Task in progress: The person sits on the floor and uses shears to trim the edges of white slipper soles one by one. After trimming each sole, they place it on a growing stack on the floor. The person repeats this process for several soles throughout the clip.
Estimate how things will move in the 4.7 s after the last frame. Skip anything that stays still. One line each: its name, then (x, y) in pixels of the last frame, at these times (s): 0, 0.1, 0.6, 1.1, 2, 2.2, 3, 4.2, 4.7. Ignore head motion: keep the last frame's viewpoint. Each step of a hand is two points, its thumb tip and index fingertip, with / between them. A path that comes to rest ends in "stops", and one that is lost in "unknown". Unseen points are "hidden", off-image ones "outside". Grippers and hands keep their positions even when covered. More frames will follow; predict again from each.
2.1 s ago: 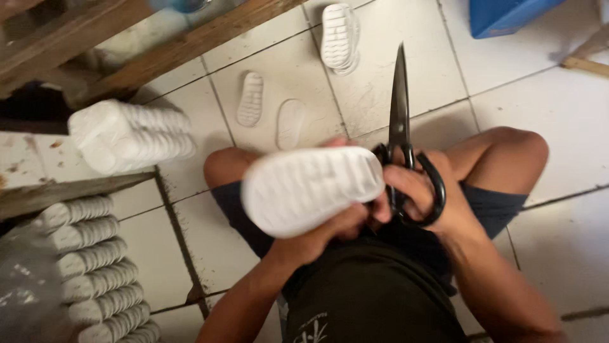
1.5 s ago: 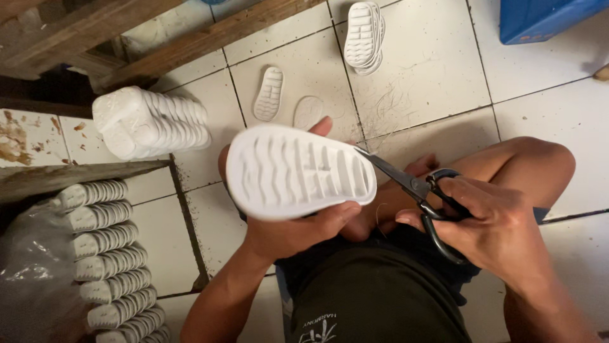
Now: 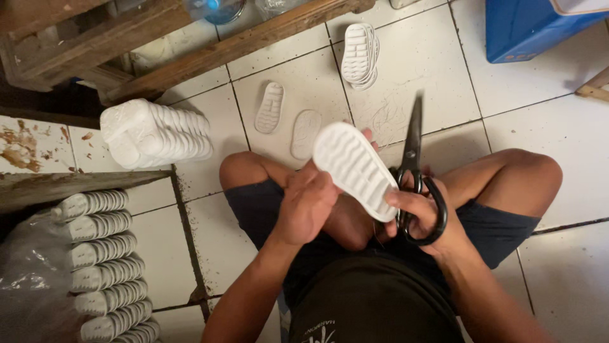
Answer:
black-handled shears: (411, 168) (406, 173) (377, 184) (400, 188) (395, 200) (406, 176) (382, 160) (395, 160) (386, 179)
white slipper sole: (356, 171) (355, 179) (348, 174) (309, 149) (321, 160) (343, 169) (366, 50) stops
white slipper sole: (269, 107) (269, 107) (269, 107) (269, 107) (269, 107) (269, 107) (273, 105) (356, 150) (349, 139)
left hand: (340, 179)/(344, 133) (331, 179)/(333, 123) (343, 174)/(330, 127) (300, 157)/(264, 110) (289, 161)/(284, 111) (314, 169)/(312, 123) (297, 106)/(273, 85) (345, 157)/(332, 104) (359, 177)/(325, 135)
right hand: (395, 200)/(396, 201) (389, 198)/(395, 199) (374, 203)/(389, 188) (387, 210)/(393, 195) (398, 223)/(413, 216) (393, 205)/(388, 209) (366, 171)/(368, 171) (393, 177)/(382, 189) (379, 213)/(402, 184)

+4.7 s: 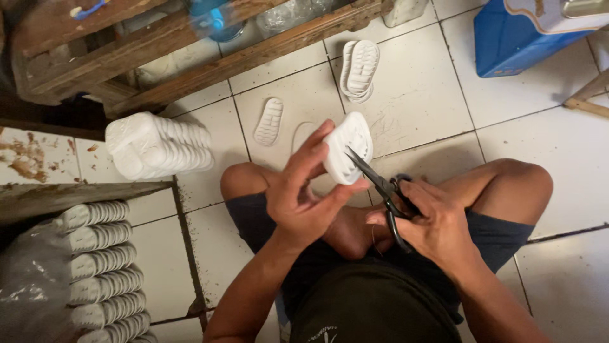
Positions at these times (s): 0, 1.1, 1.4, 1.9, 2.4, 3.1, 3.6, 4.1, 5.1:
black-handled shears: (384, 189) (393, 194) (391, 185) (406, 186) (416, 196) (410, 199) (409, 198) (408, 204) (407, 175)
white slipper sole: (347, 149) (346, 184) (355, 199) (348, 234) (296, 229) (275, 181) (295, 173) (308, 164) (361, 187)
left hand: (358, 185)/(325, 145) (326, 178)/(317, 132) (333, 184)/(327, 141) (321, 183)/(351, 169) (325, 163)/(349, 194) (334, 202)/(294, 144) (333, 223)/(282, 139) (338, 227)/(322, 150) (334, 206)/(328, 125)
right hand: (378, 221)/(400, 193) (391, 215)/(406, 197) (393, 207)/(414, 186) (409, 201)/(413, 202) (411, 220)/(426, 200) (398, 231)/(413, 189) (401, 234)/(422, 207) (404, 237)/(425, 208) (407, 211)/(389, 219)

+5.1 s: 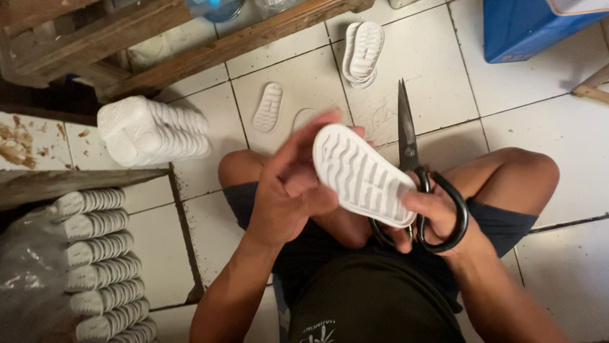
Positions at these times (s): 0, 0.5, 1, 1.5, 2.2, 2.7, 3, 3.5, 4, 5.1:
black-handled shears: (410, 164) (410, 181) (409, 182) (414, 183) (416, 187) (416, 186) (397, 147) (412, 191) (412, 183) (404, 182)
white slipper sole: (364, 175) (345, 185) (339, 186) (327, 218) (320, 227) (294, 209) (342, 198) (279, 180) (292, 174) (312, 154)
left hand: (336, 195)/(330, 111) (339, 194)/(336, 134) (332, 202)/(333, 139) (320, 189)/(345, 153) (317, 171)/(358, 198) (334, 144)/(372, 201) (346, 204)/(361, 169) (337, 209)/(303, 135) (344, 213)/(327, 143) (310, 143)/(343, 140)
right hand: (409, 201)/(390, 209) (417, 202)/(434, 175) (422, 204)/(434, 178) (422, 202)/(437, 193) (413, 209)/(426, 211) (399, 217)/(405, 190) (388, 189)/(376, 191) (402, 225)/(428, 188) (408, 207)/(432, 184) (392, 203)/(389, 197)

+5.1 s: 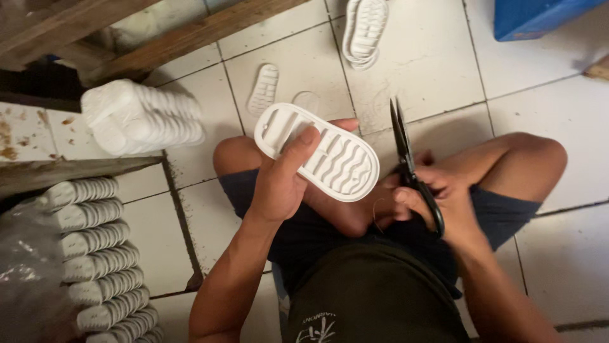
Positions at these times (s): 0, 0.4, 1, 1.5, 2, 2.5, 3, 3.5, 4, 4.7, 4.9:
black-handled shears: (407, 170) (405, 156) (416, 74) (390, 158) (396, 163) (391, 161) (393, 151) (408, 153) (414, 156) (408, 131) (412, 176)
white slipper sole: (318, 152) (341, 180) (368, 34) (389, 45) stops
white slipper sole: (304, 105) (304, 105) (304, 105) (309, 99) hidden hidden (328, 174) (330, 196) (337, 205) (339, 177) (284, 156)
left hand: (310, 131)/(344, 127) (292, 156)/(341, 152) (333, 133)/(332, 123) (324, 99)/(303, 66) (264, 115)/(274, 59) (307, 145)/(305, 92) (315, 156)/(321, 109) (312, 154)/(349, 163) (324, 148)/(360, 176) (367, 215)/(353, 132) (330, 188)/(290, 116)
right hand: (394, 192)/(391, 185) (381, 191)/(389, 192) (391, 79)/(388, 81) (380, 173)/(387, 180) (393, 194)/(405, 164) (393, 183)/(403, 167) (398, 174)/(415, 158) (404, 174)/(430, 155) (412, 183)/(432, 163) (394, 166)/(385, 170) (400, 203)/(416, 168)

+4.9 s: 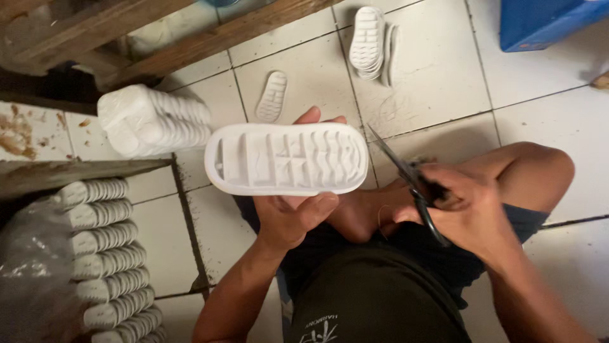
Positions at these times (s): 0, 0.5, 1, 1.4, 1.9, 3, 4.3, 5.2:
black-handled shears: (415, 183) (422, 180) (398, 178) (425, 143) (411, 174) (408, 158) (421, 177) (437, 173)
white slipper sole: (286, 159) (307, 162) (344, 182) (356, 168) (346, 184) (324, 214) (290, 167) (319, 165)
left hand: (333, 193)/(296, 122) (335, 214)/(309, 131) (355, 242)/(365, 191) (357, 223)/(365, 131) (302, 160)/(312, 118) (370, 173)/(389, 224) (345, 205)/(319, 136) (336, 205)/(349, 145)
right hand: (403, 209)/(420, 176) (413, 204)/(442, 190) (408, 201)/(425, 175) (404, 184)/(408, 186) (408, 203)/(430, 168) (387, 192)/(392, 188) (431, 203)/(451, 185) (407, 193)/(430, 175)

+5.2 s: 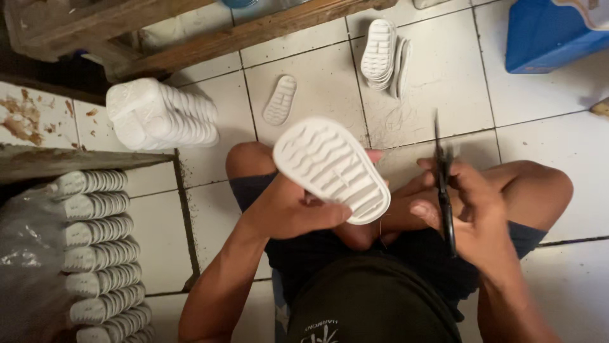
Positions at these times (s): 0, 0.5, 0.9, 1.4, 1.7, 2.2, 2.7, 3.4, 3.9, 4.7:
black-handled shears: (442, 186) (407, 199) (407, 190) (423, 175) (418, 186) (395, 188) (399, 187) (448, 185) (451, 184) (396, 119)
white slipper sole: (398, 67) (398, 67) (398, 67) (398, 67) (398, 67) (398, 67) (398, 67) (381, 70) (367, 57) hidden
white slipper sole: (405, 68) (405, 68) (405, 68) (405, 68) (405, 68) (405, 68) (405, 68) (390, 72) (365, 53) hidden
white slipper sole: (331, 170) (350, 159) (357, 160) (375, 160) (389, 182) (366, 172) (359, 175) (414, 168) (416, 169) (372, 52)
left hand: (345, 210)/(361, 151) (340, 145)/(361, 168) (340, 136)/(349, 185) (362, 161)/(378, 158) (363, 164)/(379, 134) (357, 159)/(367, 142) (329, 153)/(349, 131) (393, 87)/(383, 98) (360, 71)/(362, 87) (310, 91)/(293, 83)
right hand: (412, 203)/(435, 187) (394, 220)/(403, 204) (407, 211)/(433, 190) (390, 195)/(395, 199) (405, 210)/(393, 216) (394, 203)/(409, 183) (384, 205)/(382, 210) (426, 189)/(427, 198) (430, 190)/(432, 199) (380, 118)/(379, 132)

